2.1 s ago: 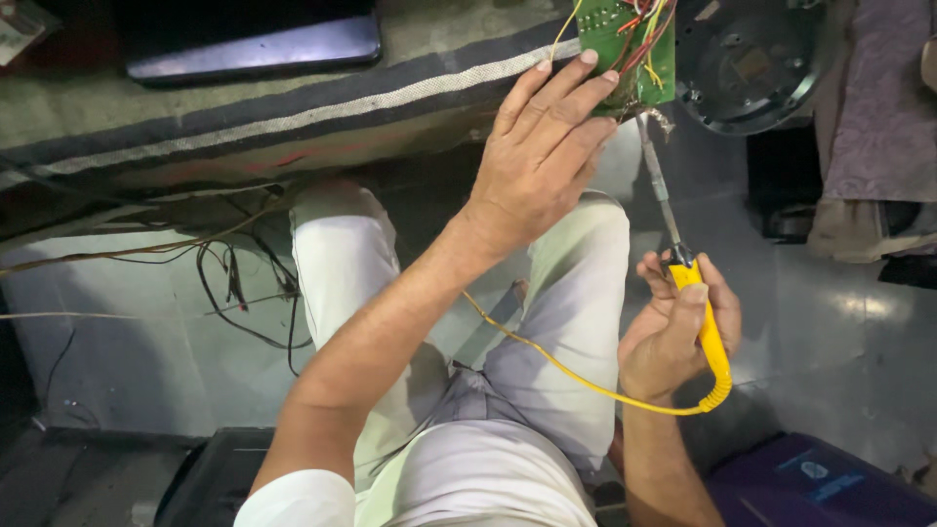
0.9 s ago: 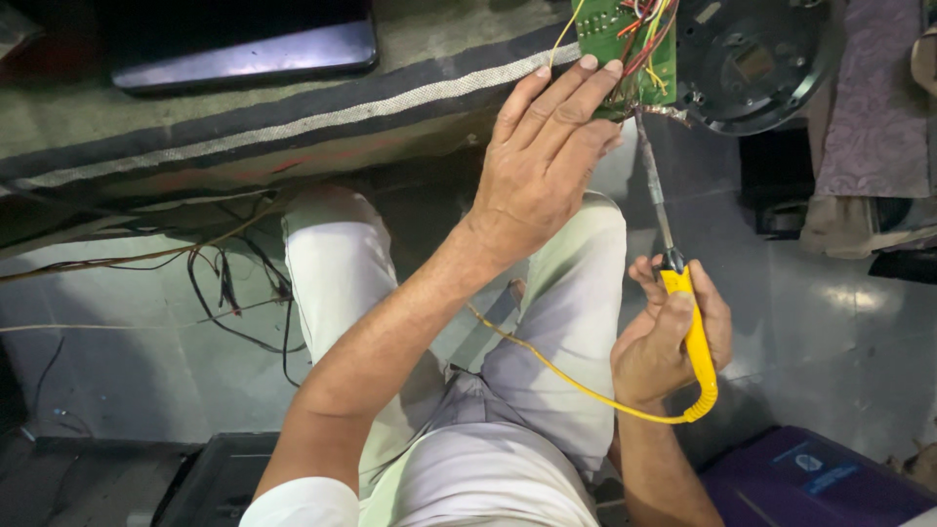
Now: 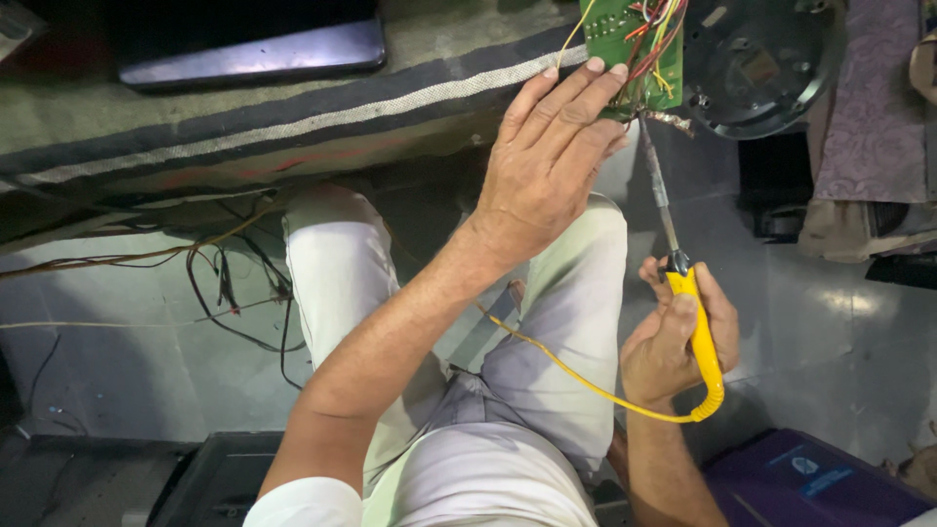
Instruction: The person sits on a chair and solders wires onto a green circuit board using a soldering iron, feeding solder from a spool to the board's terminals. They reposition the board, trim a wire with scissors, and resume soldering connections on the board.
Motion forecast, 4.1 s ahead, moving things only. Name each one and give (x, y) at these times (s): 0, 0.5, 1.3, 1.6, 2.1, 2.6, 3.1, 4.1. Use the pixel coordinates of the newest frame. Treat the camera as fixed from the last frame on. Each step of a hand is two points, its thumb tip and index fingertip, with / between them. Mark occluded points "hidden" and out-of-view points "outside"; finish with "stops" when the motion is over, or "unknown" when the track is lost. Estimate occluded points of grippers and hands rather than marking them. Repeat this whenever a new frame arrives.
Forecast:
yellow soldering iron: (682, 283) (684, 282) (678, 283) (685, 284) (690, 285) (689, 289) (689, 286) (716, 303)
right hand: (693, 295)/(703, 265) (689, 294)/(706, 272) (671, 291)/(695, 277) (676, 293)/(702, 275) (683, 296)/(707, 279) (676, 299)/(702, 284) (679, 295)/(698, 284) (718, 316)/(735, 300)

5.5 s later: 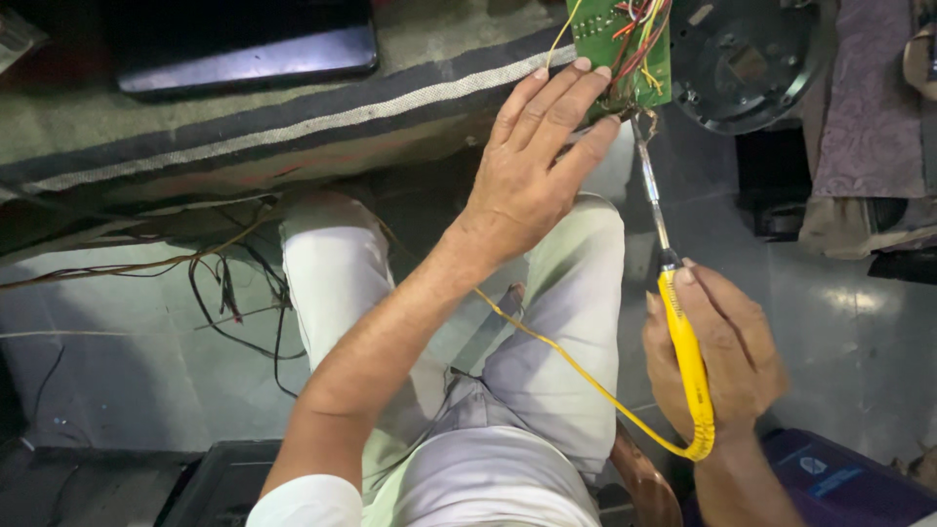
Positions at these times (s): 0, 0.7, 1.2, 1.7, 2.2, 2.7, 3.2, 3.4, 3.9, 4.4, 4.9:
yellow soldering iron: (671, 283) (676, 293) (687, 282) (705, 274) (693, 271) (698, 271) (702, 275) (704, 277) (669, 281) (658, 277) (652, 282)
green circuit board with wires: (622, 48) (631, 58) (620, 56) (620, 50) (619, 44) (617, 45) (612, 56) (611, 56) (611, 56) (610, 59) (607, 64)
black cable with stripped braided end: (638, 111) (621, 140) (627, 124) (627, 119) (636, 111) (634, 111) (638, 116) (639, 117) (635, 110) (632, 111) (629, 116)
left hand: (584, 148)/(612, 119) (585, 130)/(606, 84) (594, 147)/(590, 119) (596, 152)/(601, 129) (595, 153)/(610, 124) (593, 151)/(606, 124) (592, 150)/(599, 122) (595, 144)/(597, 119) (599, 137)/(594, 115) (598, 139)/(591, 117) (595, 148)/(583, 124)
right hand: (659, 294)/(680, 276) (662, 297)/(681, 281) (672, 297)/(694, 273) (693, 289)/(720, 268) (694, 283)/(710, 264) (708, 287)/(717, 260) (711, 290)/(716, 268) (720, 294)/(731, 272) (659, 294)/(684, 278) (651, 286)/(668, 273) (644, 295)/(646, 280)

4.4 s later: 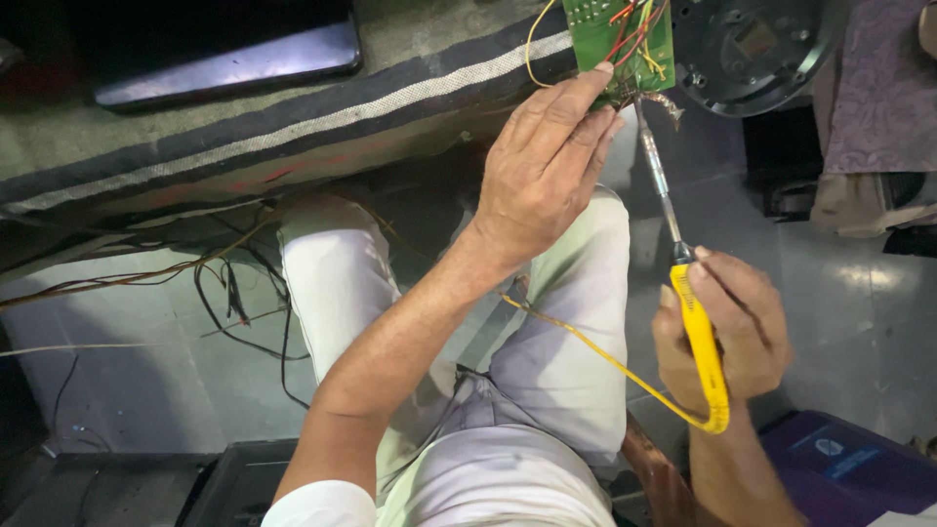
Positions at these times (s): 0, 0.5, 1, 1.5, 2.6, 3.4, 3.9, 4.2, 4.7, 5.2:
yellow soldering iron: (682, 275) (677, 283) (684, 281) (686, 279) (682, 281) (688, 288) (702, 280) (702, 277) (701, 275) (702, 266)
black cable with stripped braided end: (649, 97) (645, 102) (638, 103) (636, 101) (640, 106) (638, 123) (632, 115) (645, 108) (645, 107) (647, 99)
left hand: (612, 129)/(604, 106) (608, 139)/(596, 114) (607, 134)/(597, 105) (606, 131)/(597, 105) (593, 156)/(658, 110) (614, 168)/(591, 133) (602, 162)/(601, 140) (608, 149)/(609, 132) (605, 151)/(603, 136) (599, 148)/(603, 130)
right hand: (674, 284)/(694, 271) (668, 296)/(672, 282) (673, 300)/(686, 282) (673, 296)/(686, 280) (669, 298)/(678, 282) (674, 300)/(680, 283) (684, 294)/(704, 273) (694, 295)/(716, 273) (693, 289)/(711, 269) (696, 277)/(712, 254)

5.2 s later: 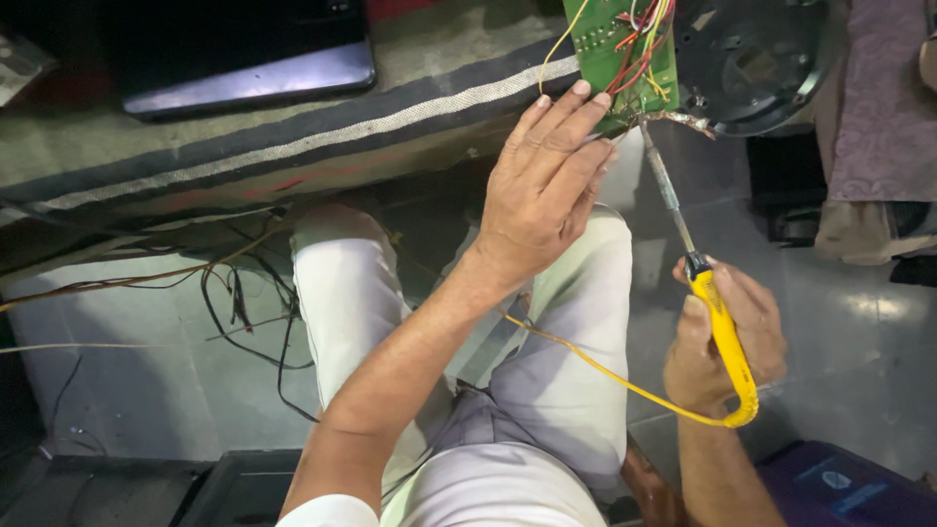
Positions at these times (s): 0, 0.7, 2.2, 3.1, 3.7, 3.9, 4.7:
yellow soldering iron: (703, 283) (693, 284) (682, 290) (723, 390) (701, 481) (635, 470) outside
green circuit board with wires: (624, 57) (623, 59) (617, 73) (698, 354) stops
black cable with stripped braided end: (647, 117) (647, 118) (639, 127) (645, 190) (494, 342) (508, 391) (563, 525)
left hand: (600, 164)/(604, 147) (605, 164)/(603, 147) (599, 166)/(594, 148) (604, 211)/(600, 203) (479, 351)/(481, 341) (480, 411)/(481, 402) outside/(547, 520)
right hand: (697, 293)/(713, 271) (677, 295)/(705, 278) (674, 302)/(694, 283) (741, 408)/(753, 382) (706, 486)/(713, 476) (642, 464)/(640, 458) (611, 521)/(607, 498)

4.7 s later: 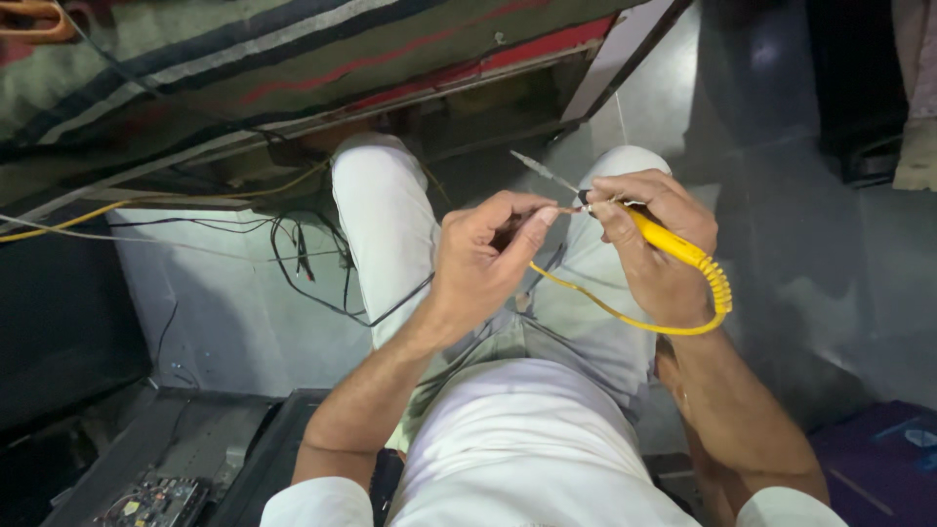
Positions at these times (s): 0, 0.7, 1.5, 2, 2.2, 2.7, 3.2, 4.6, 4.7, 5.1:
yellow soldering iron: (632, 220) (655, 192) (659, 183) (636, 190) (630, 191) (634, 196) (625, 201) (636, 190) (649, 179) (640, 179)
black cable with stripped braided end: (562, 211) (578, 178) (593, 163) (572, 160) (576, 161) (572, 179) (577, 183) (583, 167) (593, 170) (581, 159)
left hand: (547, 217)/(550, 210) (550, 192)/(551, 197) (581, 182)/(593, 157) (566, 179)/(570, 137) (565, 177)/(567, 122) (568, 194)/(570, 182) (578, 199)/(578, 188) (574, 183)/(581, 168) (577, 181)/(581, 167) (569, 175)/(573, 167)
right hand: (602, 203)/(600, 186) (681, 173)/(665, 160) (625, 164)/(625, 151) (595, 169)/(598, 155) (592, 173)/(596, 157) (596, 180)/(601, 163) (599, 185)/(606, 175) (609, 168)/(608, 166) (613, 160)/(613, 161) (604, 158)/(608, 149)

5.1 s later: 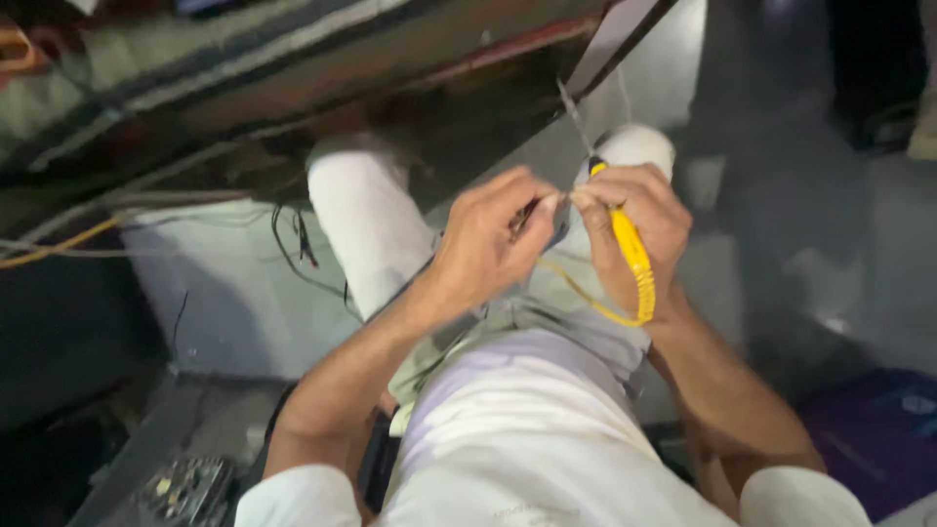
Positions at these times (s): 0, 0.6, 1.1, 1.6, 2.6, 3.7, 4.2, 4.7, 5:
yellow soldering iron: (616, 215) (608, 227) (614, 227) (613, 229) (605, 238) (628, 225) (632, 236) (617, 239) (614, 241)
black cable with stripped braided end: (562, 196) (550, 204) (555, 216) (562, 212) (562, 212) (577, 209) (579, 216) (565, 230) (565, 228)
left hand: (551, 212)/(555, 204) (545, 216)/(549, 208) (548, 225)/(554, 212) (555, 224)/(556, 212) (554, 222)/(558, 207) (569, 216)/(570, 210) (568, 228)/(572, 218) (563, 239)/(565, 225) (561, 239)/(564, 226)
right hand: (583, 193)/(587, 188) (572, 212)/(574, 204) (583, 214)/(576, 207) (585, 212)/(581, 203) (592, 215)/(585, 205) (599, 220)/(601, 192) (592, 218)/(598, 208) (592, 221)/(592, 218) (588, 226)/(586, 220)

